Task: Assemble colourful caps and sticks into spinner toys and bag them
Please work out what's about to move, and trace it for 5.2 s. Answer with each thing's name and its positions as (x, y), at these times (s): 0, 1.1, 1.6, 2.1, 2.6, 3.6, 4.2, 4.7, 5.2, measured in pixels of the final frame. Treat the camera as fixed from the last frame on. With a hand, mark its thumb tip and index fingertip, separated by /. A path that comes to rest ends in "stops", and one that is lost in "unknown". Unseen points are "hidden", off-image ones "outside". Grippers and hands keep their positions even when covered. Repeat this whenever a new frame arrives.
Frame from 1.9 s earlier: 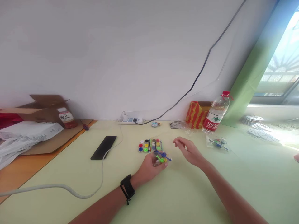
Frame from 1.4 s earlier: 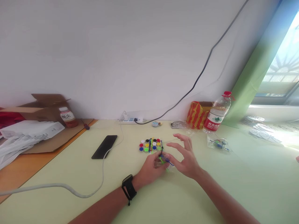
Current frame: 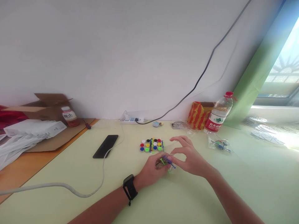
clear bag of spinner toys: (166, 162) (163, 171) (162, 168) (163, 167) (162, 167) (164, 165) (166, 163) (165, 162) (164, 162)
left hand: (172, 165)/(173, 160) (166, 158)/(161, 161) (161, 149)/(161, 147) (157, 148)/(159, 149) (162, 151)/(161, 147) stops
right hand: (171, 158)/(171, 159) (174, 150)/(172, 143) (172, 152)/(170, 151) (176, 150)/(173, 153) (172, 153)/(172, 146) (174, 152)/(171, 151) (175, 150)/(172, 150) (174, 150)/(171, 149) (173, 152)/(170, 148)

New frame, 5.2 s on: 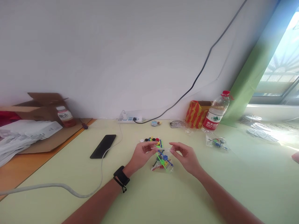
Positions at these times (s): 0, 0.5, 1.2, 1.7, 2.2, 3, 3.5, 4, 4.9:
clear bag of spinner toys: (162, 161) (164, 171) (171, 179) (193, 178) (214, 157) (221, 154) stops
green cap: hidden hidden (158, 148) (158, 148) (158, 148) (158, 148) (158, 148) (158, 148) (163, 157)
green stick: hidden hidden (162, 146) (162, 146) (162, 146) (162, 146) (168, 148) (173, 149) (173, 149)
blue cap: hidden hidden (154, 147) (154, 147) (154, 147) (154, 147) (158, 149) (162, 150) (161, 151)
left hand: (159, 150)/(159, 146) (164, 157)/(164, 157) (165, 161)/(162, 165) (171, 170)/(164, 173) (169, 165)/(164, 169) (170, 174)/(167, 177) (171, 177)/(166, 179) (166, 167)/(169, 153) (167, 168)/(170, 153)
right hand: (171, 151)/(168, 147) (167, 157)/(167, 160) (172, 162)/(177, 166) (193, 161)/(197, 165) (208, 161)/(209, 168) (165, 158)/(161, 149) (158, 148)/(155, 148) (173, 156)/(170, 147) (185, 149)/(185, 150)

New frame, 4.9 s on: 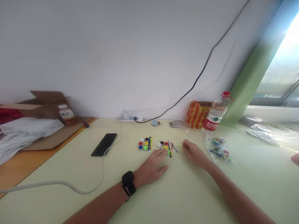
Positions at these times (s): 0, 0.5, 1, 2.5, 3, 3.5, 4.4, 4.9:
green cap: (162, 156) (165, 162) (163, 155) (164, 152) (163, 151) (163, 150) (163, 152) (164, 153)
green stick: (173, 149) (173, 149) (160, 156) (165, 156) (164, 150) (164, 149) (164, 153) (165, 154)
left hand: (167, 168)/(170, 153) (167, 164)/(169, 161) (167, 160)/(168, 155) (164, 156)/(162, 152) (164, 153)/(163, 150) (163, 153)/(161, 149) (164, 154)/(162, 150) (164, 155)/(162, 151)
right hand: (184, 149)/(184, 150) (178, 149)/(175, 149) (168, 159)/(166, 157) (172, 156)/(174, 167) (171, 158)/(174, 138) (174, 149)/(172, 158) (170, 158)/(168, 143) (172, 154)/(176, 162)

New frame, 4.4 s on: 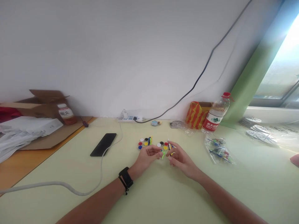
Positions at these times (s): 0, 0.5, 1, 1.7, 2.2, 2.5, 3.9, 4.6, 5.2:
green cap: (163, 152) (164, 153) (164, 153) (164, 152) (166, 158) (167, 158) hidden hidden hidden
green stick: (164, 153) (165, 155) (164, 153) (164, 151) (167, 159) (169, 161) hidden hidden hidden
blue cap: (161, 151) (161, 151) (161, 151) (161, 151) (161, 151) (161, 151) (164, 157) stops
left hand: (164, 154)/(162, 150) (164, 155)/(162, 151) (165, 156)/(163, 151) (164, 156)/(162, 151) (167, 161)/(165, 155) (168, 163)/(165, 158) (163, 160)/(163, 160) (164, 159)/(168, 156) (167, 165)/(169, 158)
right hand: (170, 158)/(168, 143) (172, 155)/(176, 163) (170, 158)/(170, 141) (173, 154)/(176, 160) (168, 160)/(167, 158) (169, 161)/(172, 166) (184, 144)/(185, 144) (179, 152)/(175, 151) (178, 152)/(175, 151)

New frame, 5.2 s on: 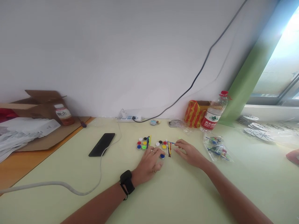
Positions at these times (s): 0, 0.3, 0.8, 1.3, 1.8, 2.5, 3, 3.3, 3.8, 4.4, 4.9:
blue stick: (172, 143) (172, 144) (173, 142) (174, 143) (165, 150) (160, 157) (165, 162) (165, 157) stops
left hand: (165, 164)/(167, 157) (162, 161)/(166, 156) (162, 161)/(164, 159) (164, 161)/(165, 159) (165, 159)/(163, 150) (164, 158)/(165, 155) (166, 160)/(165, 158) (165, 157)/(163, 153) (164, 156)/(163, 152) stops
right hand: (176, 151)/(174, 150) (178, 153)/(175, 148) (181, 145)/(176, 145) (182, 145)/(175, 144) (172, 151)/(169, 148) (167, 156)/(166, 157) (170, 154)/(167, 147) (172, 153)/(168, 147) (170, 154)/(175, 163) (170, 156)/(170, 140) (169, 158)/(176, 168)

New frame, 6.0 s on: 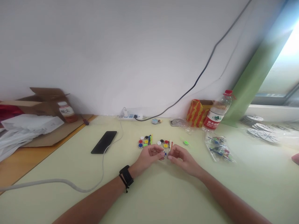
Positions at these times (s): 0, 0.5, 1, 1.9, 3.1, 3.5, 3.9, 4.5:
blue cap: (165, 154) (167, 156) hidden hidden (182, 144) stops
blue stick: (166, 154) (167, 157) (181, 152) hidden (181, 144) stops
white cap: (159, 143) (159, 143) (159, 143) (160, 153) (163, 152) (163, 154) (164, 156) (165, 158)
white stick: (169, 146) (169, 146) (169, 146) (169, 147) (162, 155) (165, 154) (165, 156) (164, 162)
left hand: (165, 155)/(164, 151) (167, 157)/(166, 155) (161, 158)/(164, 146) (161, 155)/(165, 154) (167, 156)/(167, 150) (167, 157)/(168, 153) (166, 157)/(169, 155) (167, 159)/(169, 157)
right hand: (169, 157)/(172, 158) (168, 158)/(170, 163) (182, 154)/(186, 159) (175, 149)/(170, 147) (170, 153)/(168, 153) (170, 154)/(168, 155) (171, 155)/(167, 155) (171, 154)/(168, 148)

